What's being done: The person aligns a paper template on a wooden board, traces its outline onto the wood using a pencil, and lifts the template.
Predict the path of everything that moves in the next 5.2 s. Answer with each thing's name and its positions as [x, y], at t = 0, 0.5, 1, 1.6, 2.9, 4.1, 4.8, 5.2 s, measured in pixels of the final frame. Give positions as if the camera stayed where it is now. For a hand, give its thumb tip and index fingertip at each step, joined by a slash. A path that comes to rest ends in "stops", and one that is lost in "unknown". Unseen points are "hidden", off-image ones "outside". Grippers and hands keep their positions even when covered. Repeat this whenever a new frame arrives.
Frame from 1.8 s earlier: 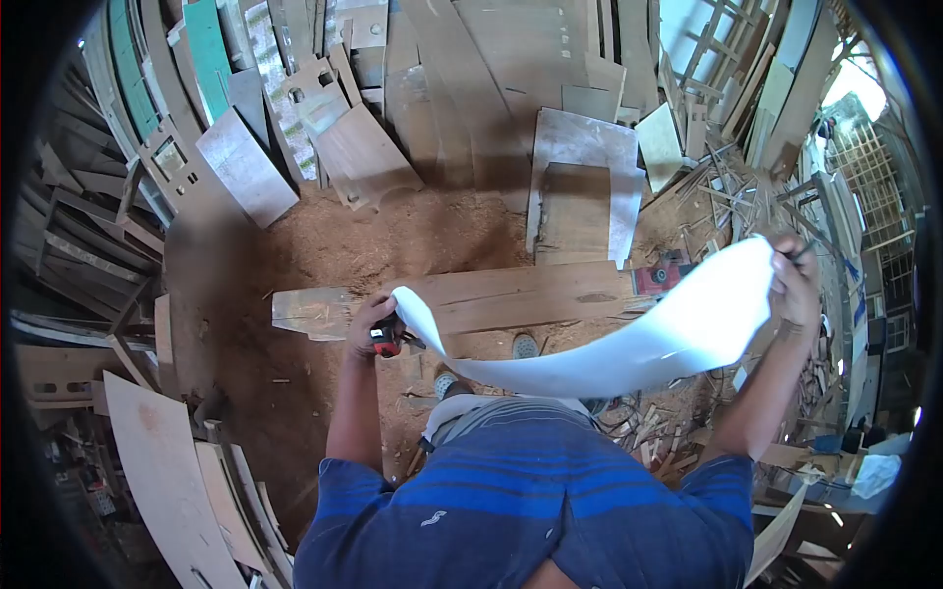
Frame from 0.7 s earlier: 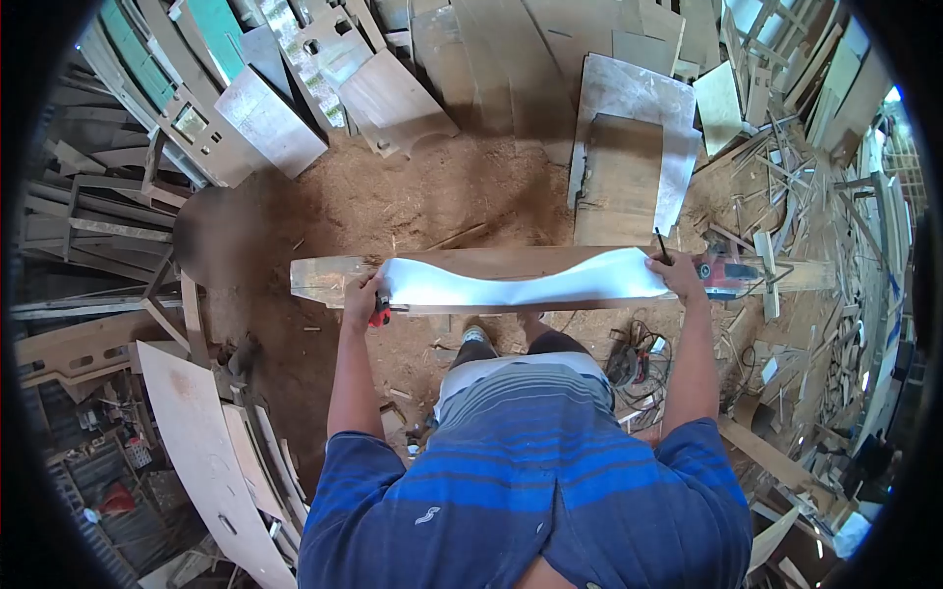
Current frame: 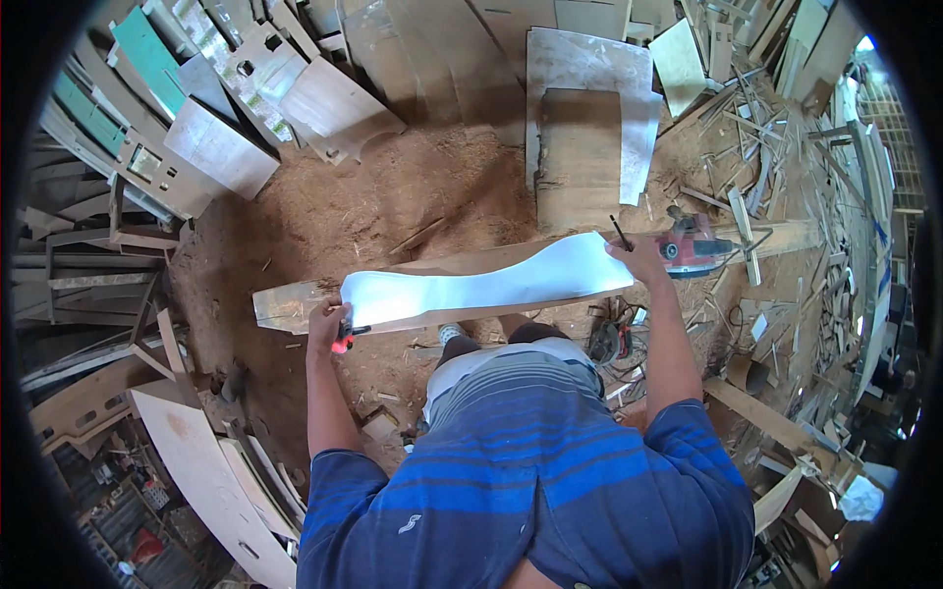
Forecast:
dark pencil: [620, 234] [623, 232] [618, 233] [635, 243] [643, 286] stops
right hand: [608, 250]/[613, 247] [612, 249]/[619, 248] [611, 251]/[621, 246] [619, 255]/[636, 235] [624, 285]/[626, 292] [623, 287]/[626, 294] stops

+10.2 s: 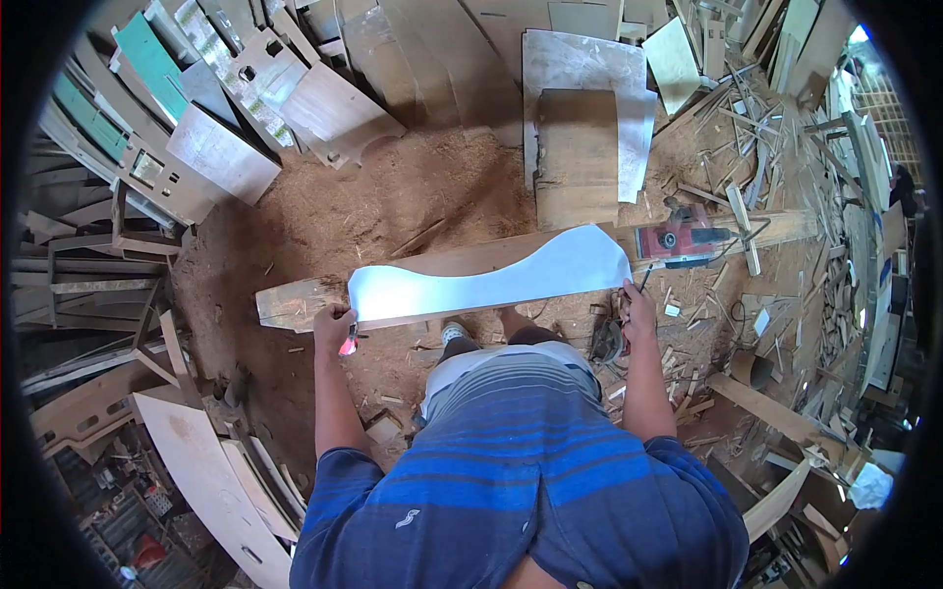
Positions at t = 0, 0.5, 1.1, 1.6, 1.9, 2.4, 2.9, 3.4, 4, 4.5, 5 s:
white curved paper template: [489, 289] [489, 288] [484, 289] [471, 294] [471, 294] [471, 294] [471, 294] [471, 294] [471, 294] [471, 294] [477, 290]
dark pencil: [644, 280] [667, 280] [528, 241] [402, 259] [392, 259] [389, 258] [389, 258] [393, 260] [395, 265] [417, 248] [428, 252]
left hand: [352, 312]/[348, 311] [363, 307]/[350, 307] [429, 315]/[396, 287] [426, 303]/[383, 278] [425, 305]/[382, 279] [425, 304]/[382, 278] [425, 303]/[381, 278] [426, 303]/[380, 277] [426, 305]/[381, 278] [416, 304]/[370, 272] [352, 278]/[348, 278]
right hand: [627, 279]/[625, 289] [654, 273]/[648, 279] [507, 236]/[503, 240] [390, 269]/[384, 262] [382, 267]/[374, 259] [378, 266]/[371, 260] [376, 266]/[371, 261] [381, 268]/[377, 263] [382, 271]/[379, 267] [401, 253]/[398, 249] [411, 255]/[412, 250]

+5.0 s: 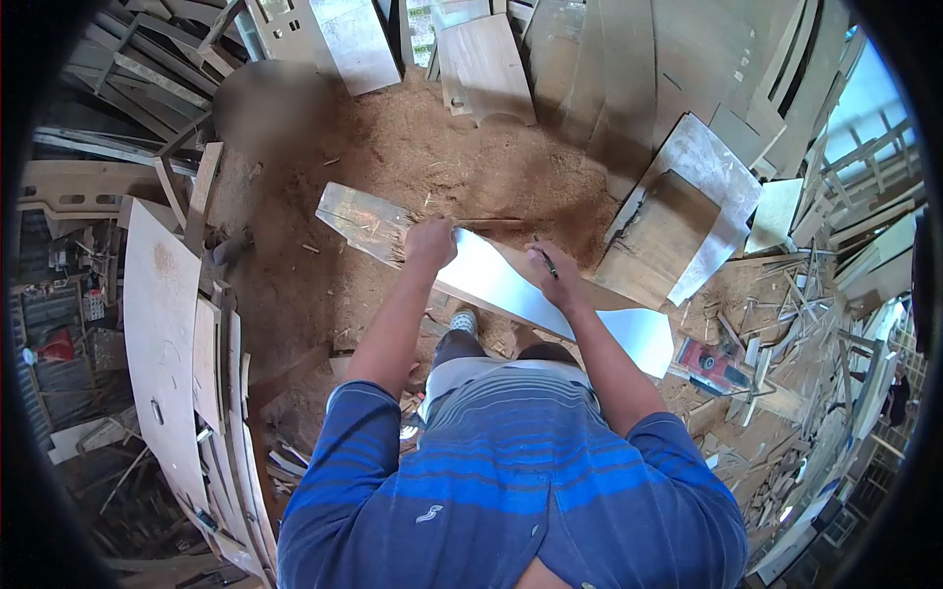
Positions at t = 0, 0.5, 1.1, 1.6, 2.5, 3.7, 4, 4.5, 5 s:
red and black tape measure: hidden [421, 284] [420, 280] [415, 288] [420, 244] hidden hidden hidden hidden
dark pencil: [547, 261] [595, 292] [572, 305] [568, 308] [563, 304] [582, 325] [570, 305] [546, 287] [552, 296]
left hand: [453, 234]/[446, 231] [439, 251]/[428, 246] [441, 249]/[433, 250] [437, 254]/[429, 253] [453, 233]/[453, 227] [465, 275]/[470, 242] [502, 328]/[518, 291] [503, 331]/[520, 295] [509, 332]/[526, 296]
right hand: [532, 254]/[531, 249] [586, 278]/[585, 269] [558, 309]/[563, 296] [555, 311]/[560, 298] [549, 310]/[554, 296] [573, 320]/[575, 312] [560, 303]/[558, 293] [534, 287]/[531, 279] [541, 297]/[538, 288]

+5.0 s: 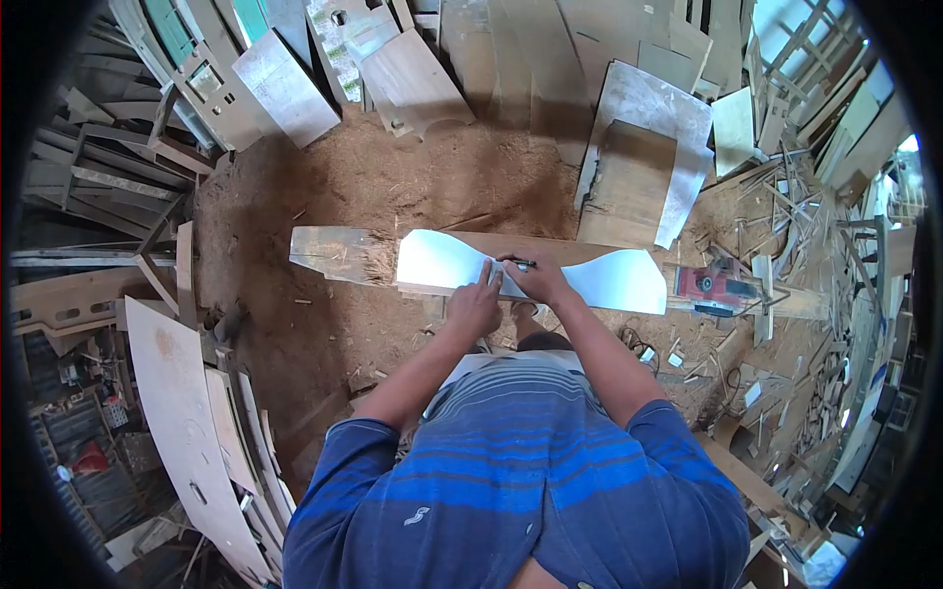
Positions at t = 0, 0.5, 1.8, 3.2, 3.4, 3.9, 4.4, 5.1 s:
white curved paper template: [517, 289] [517, 289] [523, 282] [536, 281] [537, 283] [540, 285] [523, 281] [523, 281]
red and black tape measure: hidden hidden hidden hidden hidden [541, 355] [574, 310] [458, 282]
dark pencil: [519, 262] [520, 253] [543, 242] [633, 275] [662, 272] [658, 259] [593, 285] [554, 240]
left hand: [490, 310]/[496, 272] [493, 311]/[500, 275] [466, 290]/[456, 262] [480, 318]/[469, 287] [500, 309]/[484, 282] [528, 322]/[528, 321] [546, 288]/[558, 286] [441, 280]/[449, 277]
right hand: [507, 266]/[503, 259] [505, 257]/[505, 253] [525, 242]/[524, 241] [616, 284]/[628, 261] [644, 281]/[655, 260] [646, 269]/[647, 251] [585, 320]/[573, 290] [531, 238]/[519, 244]

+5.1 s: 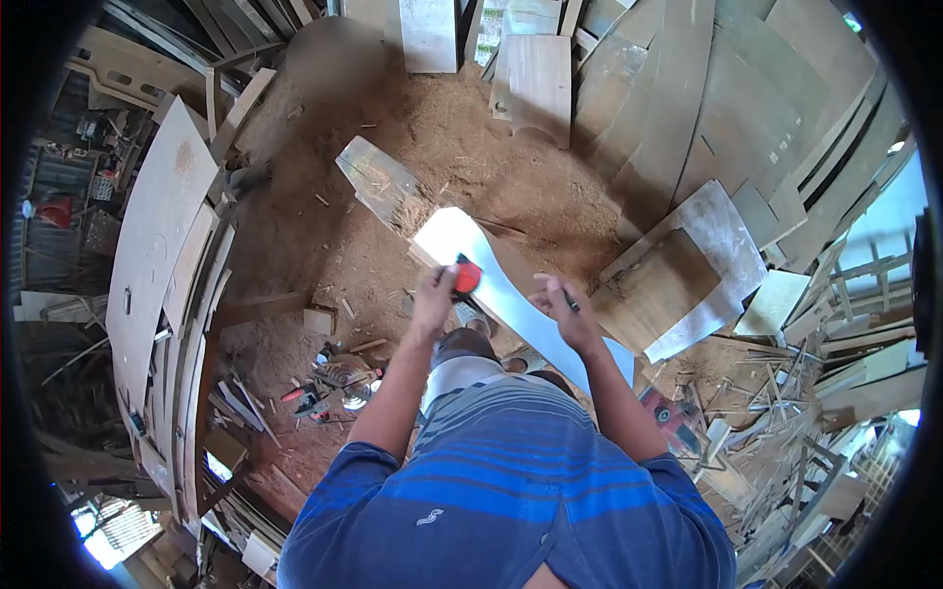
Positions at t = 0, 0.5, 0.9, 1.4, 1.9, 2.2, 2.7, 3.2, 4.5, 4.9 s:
white curved paper template: [516, 311] [516, 311] [513, 326] [507, 321] [513, 324] [522, 325] [538, 333] [534, 329] [527, 323] [527, 323]
red and black tape measure: [464, 277] [391, 193] stops
dark pencil: [567, 297] [589, 293] [655, 385] [644, 401] [647, 399] [658, 409] [694, 433] [672, 419] [658, 411] [656, 408]
left hand: [452, 266]/[460, 267] [388, 184]/[377, 188] [384, 179]/[370, 171] [420, 223]/[416, 225] [419, 226]/[413, 225] [420, 225]/[413, 223] [421, 219]/[417, 221] [424, 232]/[419, 231] stops
right hand: [550, 283]/[536, 280] [578, 277]/[568, 275] [648, 375]/[654, 372] [630, 398]/[642, 401] [631, 396]/[642, 397] [645, 399]/[657, 400] [678, 416]/[687, 417] [661, 404]/[670, 404] [647, 398]/[656, 397] [647, 396]/[653, 396]

